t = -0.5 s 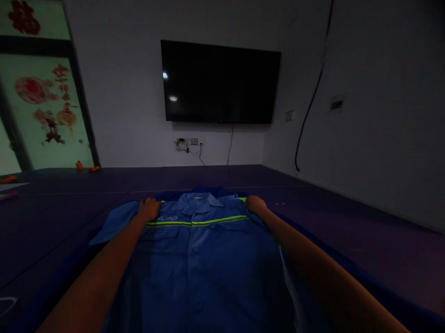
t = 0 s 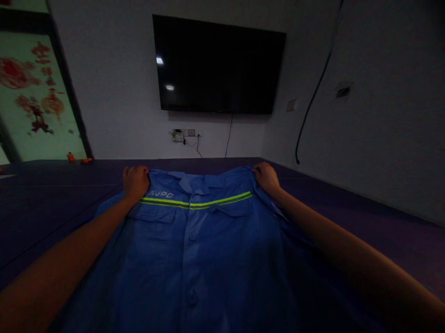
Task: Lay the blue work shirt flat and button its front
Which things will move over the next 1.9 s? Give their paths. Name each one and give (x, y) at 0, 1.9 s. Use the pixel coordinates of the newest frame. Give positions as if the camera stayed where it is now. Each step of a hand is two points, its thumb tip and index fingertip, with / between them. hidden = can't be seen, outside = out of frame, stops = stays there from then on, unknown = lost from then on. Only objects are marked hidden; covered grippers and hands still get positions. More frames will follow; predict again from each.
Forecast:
light blue work shirt with neon stripe: (193, 250) (196, 297)
right hand: (254, 170)/(253, 170) outside/(299, 284)

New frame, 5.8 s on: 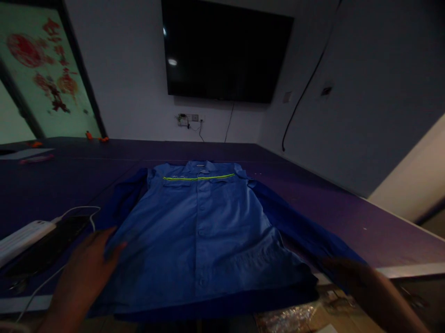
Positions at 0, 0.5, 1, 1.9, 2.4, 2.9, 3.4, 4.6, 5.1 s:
light blue work shirt with neon stripe: (200, 231) (199, 220) (200, 213) stops
left hand: (125, 239)/(123, 228) (202, 189)/(202, 184) (198, 181)/(195, 183) (201, 177)/(202, 179) (195, 174)/(197, 172) (201, 179)/(203, 176) (197, 177)/(199, 175) stops

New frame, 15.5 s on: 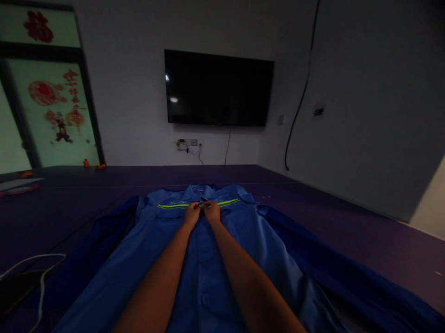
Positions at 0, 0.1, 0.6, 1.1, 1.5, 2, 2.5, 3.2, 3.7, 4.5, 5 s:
left hand: (201, 206)/(203, 204) (201, 206)/(204, 205) (201, 207)/(203, 206) (201, 207)/(202, 203) (200, 208)/(202, 203) (200, 208)/(203, 203) (199, 210)/(203, 203) (200, 208)/(203, 205) (200, 208)/(202, 202) (198, 208)/(199, 212) (197, 207)/(198, 210)

